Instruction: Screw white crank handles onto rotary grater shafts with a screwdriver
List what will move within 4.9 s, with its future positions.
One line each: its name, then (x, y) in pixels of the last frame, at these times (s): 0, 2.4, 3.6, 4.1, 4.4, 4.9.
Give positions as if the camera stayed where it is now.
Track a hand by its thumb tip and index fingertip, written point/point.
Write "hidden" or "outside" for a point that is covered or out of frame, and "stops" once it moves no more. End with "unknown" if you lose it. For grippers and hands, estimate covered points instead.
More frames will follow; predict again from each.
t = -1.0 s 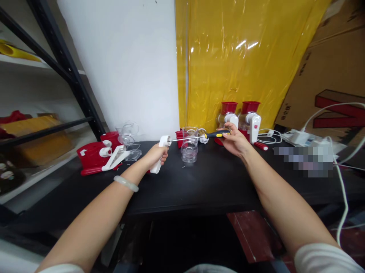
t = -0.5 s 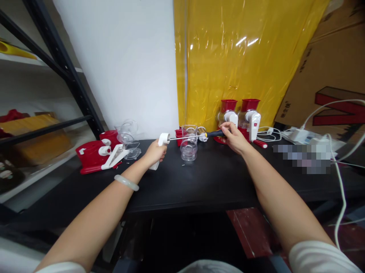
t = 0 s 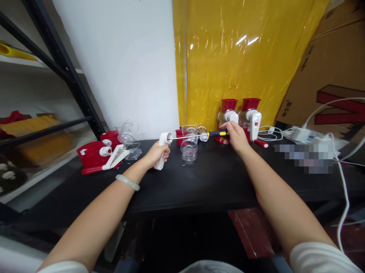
white crank handle with red grip: (161, 149) (152, 137) (155, 143) (158, 145) (158, 142) (159, 139)
left hand: (169, 152)/(169, 146) (162, 140)/(156, 131) (168, 142)/(157, 138) (166, 143)/(161, 142) (163, 143)/(160, 138) (166, 142)/(160, 134)
right hand: (225, 123)/(222, 128) (221, 134)/(223, 126) unknown

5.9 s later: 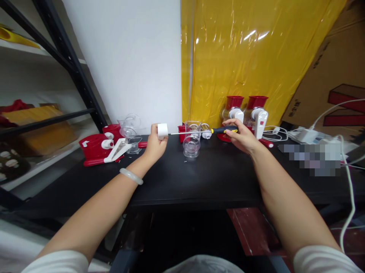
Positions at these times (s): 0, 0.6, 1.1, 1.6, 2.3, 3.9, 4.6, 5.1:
right hand: (227, 128)/(227, 127) (230, 128)/(230, 126) (229, 122)/(225, 133) (238, 121)/(230, 117) (239, 122)/(234, 120) unknown

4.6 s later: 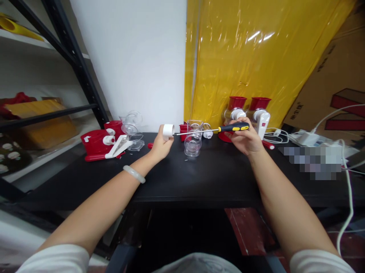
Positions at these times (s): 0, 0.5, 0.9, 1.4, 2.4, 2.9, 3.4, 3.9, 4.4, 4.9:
right hand: (236, 129)/(239, 122) (229, 130)/(232, 124) (240, 119)/(233, 121) (229, 126)/(234, 121) (233, 121)/(230, 130) (233, 120)/(229, 130) (234, 120)/(230, 131) (232, 124)/(233, 124) (234, 126)/(235, 125) (232, 128)/(234, 125)

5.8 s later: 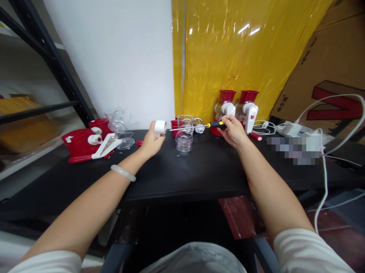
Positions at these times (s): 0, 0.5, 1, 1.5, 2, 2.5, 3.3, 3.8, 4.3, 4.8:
black and yellow screwdriver: (204, 126) (205, 134) (211, 136) (216, 136) (217, 137) (215, 137) (208, 134) (200, 141) (198, 144) (196, 146)
white crank handle with red grip: (159, 130) (162, 131) (167, 137) (165, 147) (170, 147) (167, 153) (161, 138) stops
left hand: (164, 135)/(163, 127) (163, 139)/(164, 132) (164, 144)/(170, 137) (167, 149)/(173, 146) (168, 153)/(176, 151) (169, 156)/(177, 155) (170, 136)/(166, 138) (164, 131)/(165, 133) (167, 133)/(164, 131) (167, 133)/(162, 133)
right hand: (220, 118)/(225, 120) (219, 121)/(223, 122) (219, 125)/(223, 125) (225, 125)/(228, 124) (225, 125)/(228, 125) (224, 125)/(227, 124) (222, 125)/(225, 126) (210, 129)/(216, 132) (208, 134)/(214, 135) (207, 146)/(209, 140)

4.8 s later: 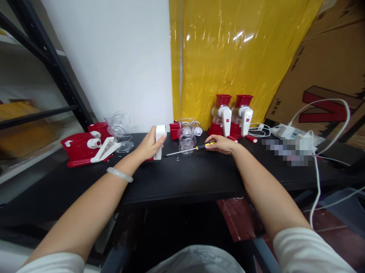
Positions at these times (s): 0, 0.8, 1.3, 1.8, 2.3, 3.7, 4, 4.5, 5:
white crank handle with red grip: (160, 140) (160, 141) (161, 142) (162, 140) (170, 140) (157, 140) (155, 143) stops
white crank cover plate: hidden hidden hidden hidden hidden (181, 135) (177, 132) (174, 140) (176, 139)
left hand: (166, 136)/(161, 136) (162, 134)/(161, 123) (156, 138)/(158, 124) (164, 146)/(158, 127) (173, 149)/(170, 129) (162, 129)/(158, 117) (166, 138)/(162, 131) (170, 139)/(166, 127) (169, 146)/(168, 135)
right hand: (205, 149)/(207, 142) (203, 153)/(203, 147) (207, 130)/(209, 131) (165, 136)/(172, 144) (170, 135)/(172, 143) (186, 125)/(188, 134) (184, 129)/(187, 136) (183, 133)/(184, 138) (183, 133)/(184, 137)

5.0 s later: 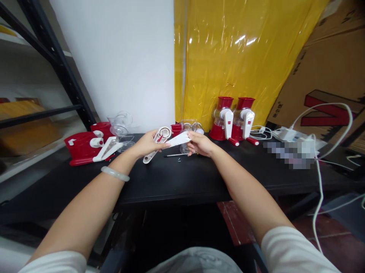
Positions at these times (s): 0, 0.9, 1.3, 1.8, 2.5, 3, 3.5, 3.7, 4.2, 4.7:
white crank handle with red grip: (157, 144) (136, 138) (137, 141) (166, 133) (166, 133) (171, 141) (172, 144) stops
white crank cover plate: (179, 140) (135, 145) (135, 151) (140, 145) stops
left hand: (172, 146)/(170, 136) (136, 145)/(131, 140) (135, 150)/(132, 147) (171, 142)/(165, 123) (172, 139)/(161, 120) (178, 145)/(176, 127) (178, 148)/(177, 132) (178, 149)/(177, 133) (178, 150)/(178, 134) (177, 152)/(178, 137)
right hand: (185, 133)/(186, 138) (182, 136)/(180, 138) (182, 136)/(181, 138) (180, 138)/(181, 138) (178, 139)/(177, 140) (179, 141)/(176, 140) (177, 145)/(176, 143) stops

